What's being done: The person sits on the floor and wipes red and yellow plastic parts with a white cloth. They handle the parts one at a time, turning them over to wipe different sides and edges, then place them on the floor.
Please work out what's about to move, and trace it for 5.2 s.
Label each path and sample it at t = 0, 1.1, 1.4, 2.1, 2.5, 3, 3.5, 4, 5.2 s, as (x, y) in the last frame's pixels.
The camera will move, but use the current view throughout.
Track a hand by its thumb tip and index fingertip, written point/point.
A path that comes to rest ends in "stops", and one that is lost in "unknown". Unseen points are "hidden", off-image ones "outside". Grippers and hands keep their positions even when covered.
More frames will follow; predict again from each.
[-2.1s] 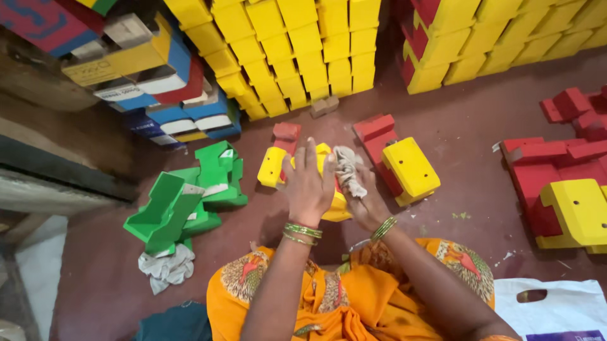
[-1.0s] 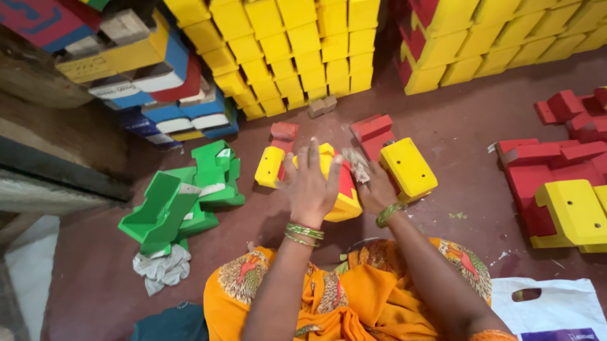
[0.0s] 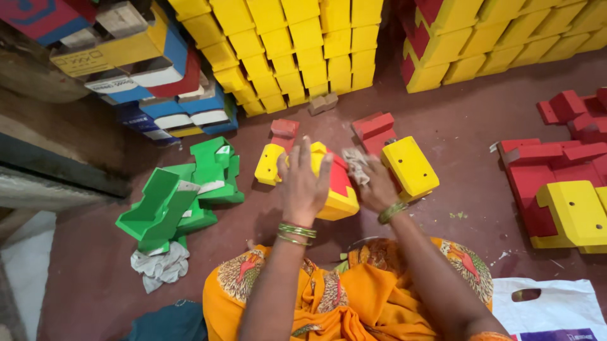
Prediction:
red and yellow toy truck body: (332, 186) (306, 214) (305, 216) (311, 219) (321, 211) (327, 212) (315, 211) (321, 205) (321, 191)
white wiping cloth: (357, 166) (377, 182) (332, 204) (345, 198) (315, 210) (305, 212) (380, 186) (338, 198) (374, 190)
left hand: (330, 161)/(305, 140) (290, 208)/(252, 173) (315, 237)/(290, 185) (313, 250)/(289, 189) (315, 244)/(285, 184) (313, 252)/(287, 183) (303, 211)/(282, 183) (298, 194)/(287, 191) (281, 202)/(279, 208)
right hand: (360, 178)/(357, 165) (376, 196)/(376, 176) (343, 226)/(333, 204) (340, 212)/(334, 200) (336, 230)/(315, 209) (324, 233)/(307, 215) (377, 189)/(376, 174) (341, 216)/(334, 199) (383, 178)/(384, 167)

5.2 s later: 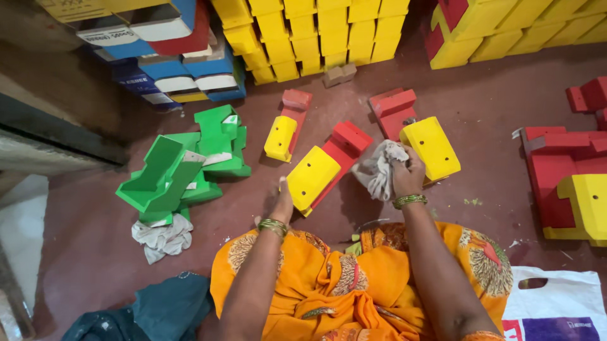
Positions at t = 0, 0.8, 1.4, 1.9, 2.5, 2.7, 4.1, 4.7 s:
red and yellow toy truck body: (325, 168) (333, 167) (334, 166) (335, 170) (323, 183) stops
white wiping cloth: (380, 170) (355, 173) (364, 189) (361, 171) (371, 173) (397, 197) (391, 148) (368, 180)
left hand: (284, 177)/(281, 183) (341, 196)/(307, 165) (345, 197)/(309, 162) (318, 210)/(305, 158) (326, 204)/(316, 160) (315, 208)/(316, 165) (310, 202)/(319, 163) (310, 202)/(319, 162)
right hand: (391, 158)/(393, 147) (346, 183)/(351, 164) (360, 196)/(370, 193) (373, 185)/(364, 167) (376, 180)/(374, 170) (392, 188)/(397, 184) (393, 168)/(392, 144) (381, 189)/(378, 182)

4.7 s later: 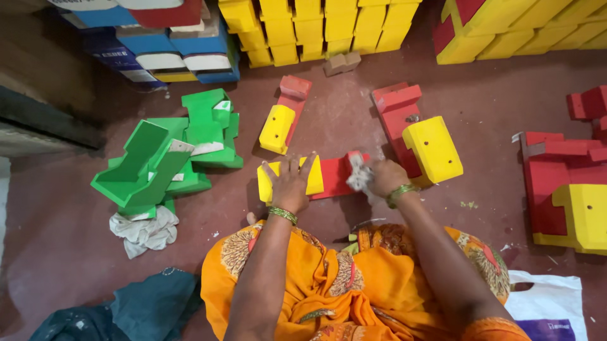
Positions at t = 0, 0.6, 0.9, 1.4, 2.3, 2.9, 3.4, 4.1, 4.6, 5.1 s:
white wiping cloth: (360, 173) (358, 166) (386, 194) (368, 168) (353, 165) (371, 159) (387, 178) (385, 199) (350, 163) (347, 158)
right hand: (373, 183)/(370, 175) (368, 176)/(359, 160) (395, 184)/(389, 173) (377, 187)/(375, 174) (372, 172)/(361, 157) (385, 165)/(379, 146) (399, 166)/(401, 156) (389, 186)/(390, 178) (356, 183)/(350, 157) (360, 168)/(353, 152)

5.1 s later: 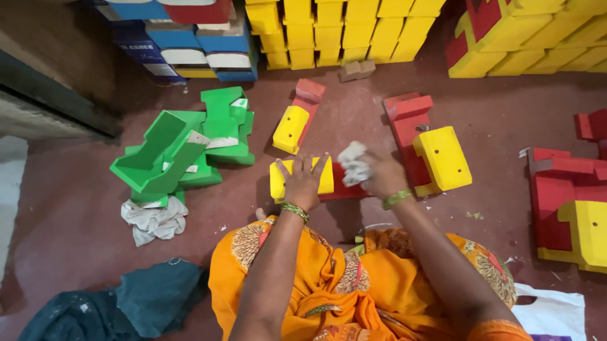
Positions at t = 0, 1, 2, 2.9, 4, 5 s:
red and yellow toy truck body: (326, 179) (329, 180) (328, 179) (328, 178) (330, 126) (341, 179)
white wiping cloth: (354, 164) (371, 141) (370, 196) (324, 228) (314, 148) (368, 184)
left hand: (313, 195)/(324, 154) (313, 192)/(326, 153) (315, 195)/(326, 153) (313, 191)/(322, 151) (324, 178)/(299, 153) (336, 196)/(319, 153)
right hand: (366, 174)/(361, 159) (373, 141)/(371, 132) (347, 197)/(347, 191) (336, 236)/(332, 222) (323, 169)/(315, 139) (365, 189)/(364, 168)

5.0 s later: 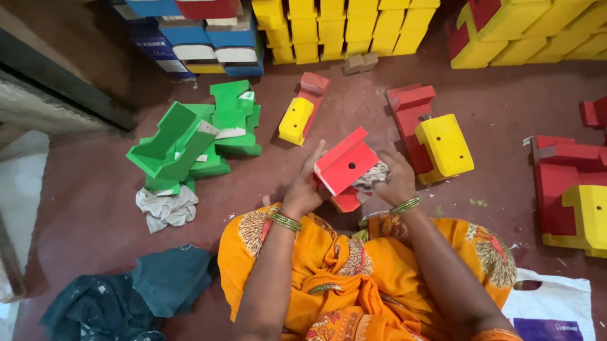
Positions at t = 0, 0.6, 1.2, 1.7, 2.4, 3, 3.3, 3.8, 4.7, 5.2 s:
white wiping cloth: (373, 176) (367, 181) (380, 145) (384, 163) (334, 206) (418, 163) (393, 178) (384, 183) (390, 176) (401, 178)
left hand: (341, 188)/(324, 146) (327, 172)/(326, 165) (330, 167)/(326, 165) (333, 168)/(328, 166) (330, 172)/(325, 167) (330, 173)/(326, 166) (328, 188)/(320, 189) (342, 189)/(331, 186) (331, 201)/(322, 204) (394, 198)/(376, 175)
right hand: (369, 182)/(368, 160) (330, 199)/(331, 180) (370, 157)/(378, 149) (352, 180)/(349, 167) (343, 212)/(330, 208) (417, 170)/(420, 158) (404, 185)/(403, 173) (393, 190)/(393, 179) (406, 167)/(401, 161) (419, 168)/(397, 164)

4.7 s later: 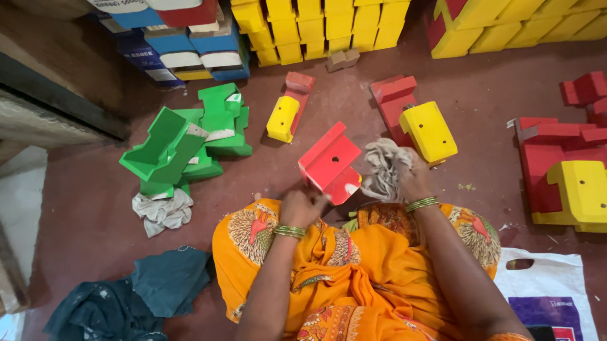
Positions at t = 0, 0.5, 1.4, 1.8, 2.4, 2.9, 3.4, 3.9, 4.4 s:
red and yellow toy truck body: (332, 166) (328, 163) (328, 163) (328, 163) (328, 163) (337, 161) (340, 160) (354, 147) (359, 144)
white wiping cloth: (383, 169) (393, 169) (406, 163) (383, 193) (370, 212) (342, 214) (315, 216) (322, 218) (329, 221)
left hand: (327, 197)/(318, 201) (386, 190)/(368, 168) (389, 196)/(371, 164) (361, 179)/(375, 177) (337, 198)/(328, 195) (329, 155)/(325, 137) (329, 154)/(325, 134) (352, 138)/(346, 113) (355, 132)/(350, 105)
right hand: (397, 159)/(393, 154) (410, 159)/(389, 157) (419, 170)/(424, 161) (393, 183)/(390, 171) (368, 214)/(366, 199) (350, 181)/(351, 159) (316, 219)/(311, 202) (353, 164)/(360, 147) (327, 222)/(322, 203)

